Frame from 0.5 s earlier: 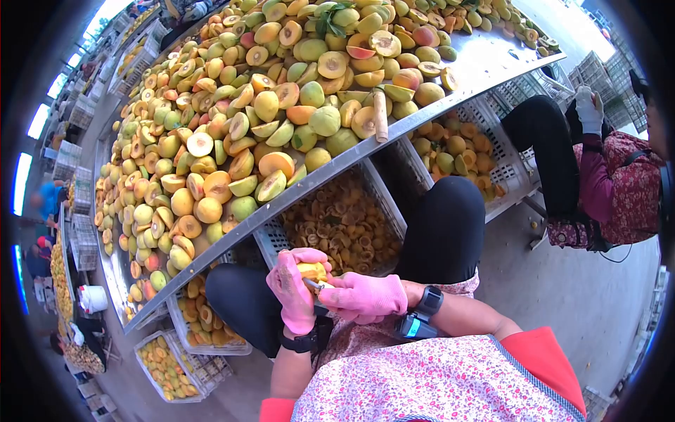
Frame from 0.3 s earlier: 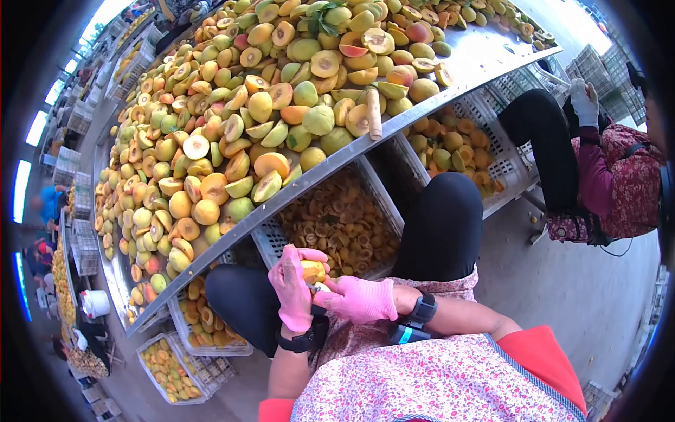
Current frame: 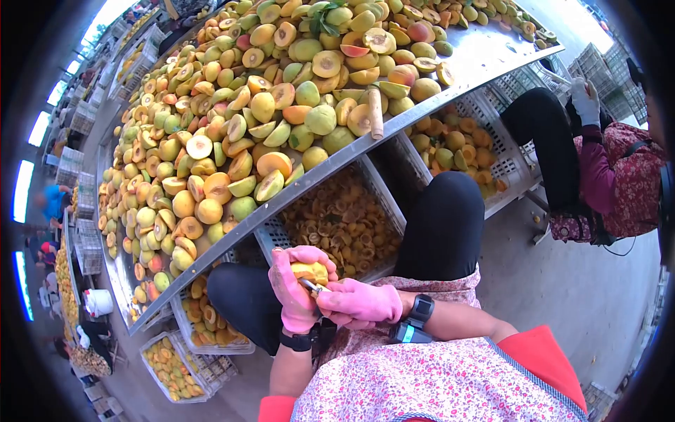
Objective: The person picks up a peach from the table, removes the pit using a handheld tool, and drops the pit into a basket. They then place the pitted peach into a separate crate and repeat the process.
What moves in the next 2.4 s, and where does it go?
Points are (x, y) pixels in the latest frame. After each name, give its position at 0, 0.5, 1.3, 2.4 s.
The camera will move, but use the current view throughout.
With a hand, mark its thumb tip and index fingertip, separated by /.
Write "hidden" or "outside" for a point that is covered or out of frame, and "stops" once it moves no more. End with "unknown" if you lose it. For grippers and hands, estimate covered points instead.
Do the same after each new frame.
small metal pitting knife: (317, 289) (323, 303) (342, 259) (298, 265)
orange-fleshed peach half: (217, 187) (217, 187) (217, 187) (275, 258)
left hand: (275, 253)/(313, 263) (270, 259)/(307, 263) (167, 261)/(161, 252) (238, 247)/(268, 233)
right hand: (320, 299)/(333, 317) (332, 312)/(342, 324) (341, 274)/(348, 263) (297, 282)/(308, 266)

